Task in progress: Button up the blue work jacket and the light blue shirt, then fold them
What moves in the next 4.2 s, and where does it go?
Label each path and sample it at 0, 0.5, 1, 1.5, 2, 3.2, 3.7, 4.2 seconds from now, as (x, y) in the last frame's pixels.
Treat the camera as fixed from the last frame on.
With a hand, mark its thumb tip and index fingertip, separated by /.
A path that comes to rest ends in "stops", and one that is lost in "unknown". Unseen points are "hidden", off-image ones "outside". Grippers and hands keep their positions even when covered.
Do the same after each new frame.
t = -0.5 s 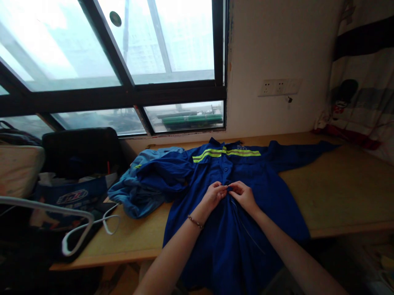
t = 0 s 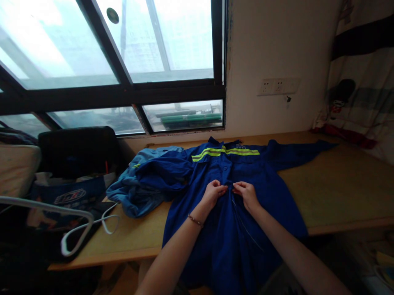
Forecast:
dark blue work jacket with reflective stripes: (231, 199) (231, 200) (231, 189) (232, 183) (231, 190) stops
left hand: (228, 187)/(221, 186) (225, 189)/(223, 181) (218, 172)/(217, 164) (229, 186)/(226, 181) (220, 191)/(215, 195) (227, 205)/(227, 205) (228, 195)/(226, 194) (229, 195)/(227, 195)
right hand: (233, 185)/(233, 186) (238, 189)/(236, 184) (244, 175)/(245, 167) (243, 170)/(244, 164) (268, 201)/(264, 196) (238, 211)/(237, 210) (240, 202)/(236, 202) (237, 199)/(232, 196)

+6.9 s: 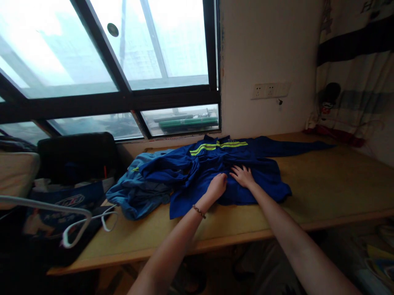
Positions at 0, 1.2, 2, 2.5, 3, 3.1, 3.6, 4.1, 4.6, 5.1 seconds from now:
left hand: (225, 180)/(228, 177) (226, 195)/(232, 194) (229, 191)/(226, 193) (228, 193)/(227, 193) (229, 195)/(228, 195) (229, 195)/(228, 195) (229, 194)/(227, 195) (229, 194)/(228, 195) (228, 192)/(224, 192) (228, 194)/(225, 188)
right hand: (232, 174)/(231, 168) (245, 181)/(243, 181) (230, 210)/(232, 196) (237, 186)/(236, 190) (234, 189)/(234, 195) (233, 190)/(236, 197) (234, 189)/(235, 198) (230, 194)/(231, 195) (228, 197)/(231, 196) (229, 191)/(233, 199)

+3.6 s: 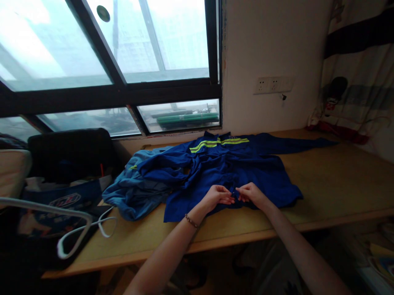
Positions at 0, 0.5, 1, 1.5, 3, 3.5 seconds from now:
dark blue work jacket with reflective stripes: (227, 170) (227, 171) (227, 171) (227, 171) (247, 210) (249, 208)
left hand: (232, 194)/(230, 195) (232, 194)/(231, 195) (231, 192)/(227, 191) (232, 194)/(228, 188) (205, 228)/(207, 210) (227, 186)/(221, 175)
right hand: (237, 189)/(238, 198) (233, 194)/(234, 195) (231, 198)/(234, 196) (232, 191)/(236, 199) unknown

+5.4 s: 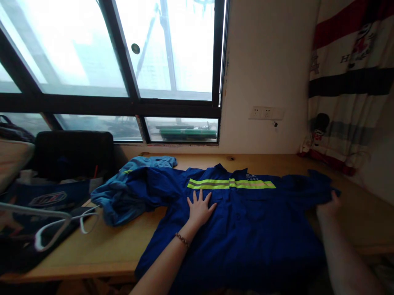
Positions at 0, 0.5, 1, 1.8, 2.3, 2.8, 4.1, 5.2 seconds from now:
dark blue work jacket with reflective stripes: (234, 225) (232, 225) (227, 222) (227, 222) (227, 222) (231, 221) (225, 222) (234, 221)
left hand: (216, 203)/(211, 192) (207, 178)/(212, 183) (190, 176)/(200, 179) (202, 202)/(204, 206) (186, 173)/(192, 180) (193, 182)/(193, 176) (146, 180)/(131, 180) (223, 203)/(223, 191)
right hand: (307, 183)/(304, 176) (251, 198)/(243, 186) (254, 203)/(248, 204) (234, 174)/(236, 173) (253, 178)/(251, 171) (277, 178)/(277, 177) (230, 191)/(231, 185) (276, 180)/(271, 172)

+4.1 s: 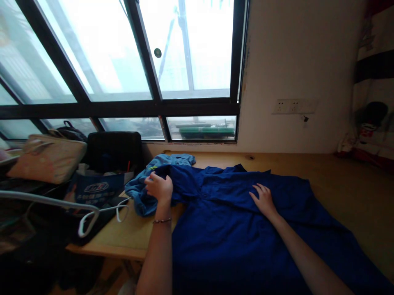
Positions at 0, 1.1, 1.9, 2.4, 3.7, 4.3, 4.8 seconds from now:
dark blue work jacket with reflective stripes: (246, 225) (257, 226) (254, 228) (255, 231) (249, 217) (244, 194) (246, 222)
left hand: (169, 177)/(156, 176) (244, 205)/(244, 192) (223, 185)/(220, 179) (219, 185)/(212, 178) unknown
right hand: (251, 192)/(253, 186) (308, 184)/(302, 174) (297, 182)/(295, 177) (294, 184)/(302, 175) (292, 176)/(298, 175) (307, 146)/(310, 141) (327, 240)/(315, 225)

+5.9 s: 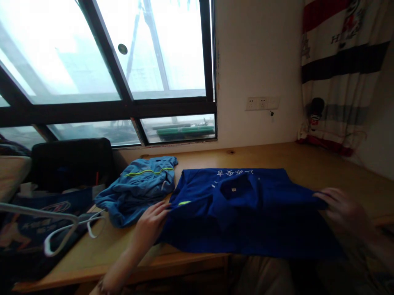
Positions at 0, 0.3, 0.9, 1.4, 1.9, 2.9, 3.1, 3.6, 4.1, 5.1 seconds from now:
dark blue work jacket with reflective stripes: (239, 209) (238, 208) (236, 210) (242, 216) (236, 197) (239, 197) (240, 198) (243, 194) (253, 199) (290, 177)
left hand: (169, 216)/(173, 211) (176, 225)/(185, 211) (188, 197)/(188, 194) (171, 231)/(180, 220) (176, 225)/(186, 215) (186, 207)/(185, 212) (195, 211)/(195, 202) (204, 208)/(211, 199) (195, 191)/(196, 182) (196, 192)/(199, 190)
right hand: (325, 206)/(311, 197) (313, 232)/(292, 213) (288, 217)/(274, 200) (322, 237)/(293, 216) (304, 212)/(285, 200) (296, 213)/(303, 218) (284, 209)/(278, 201) (249, 219)/(244, 201) (239, 220)/(235, 200) (273, 177)/(273, 171)

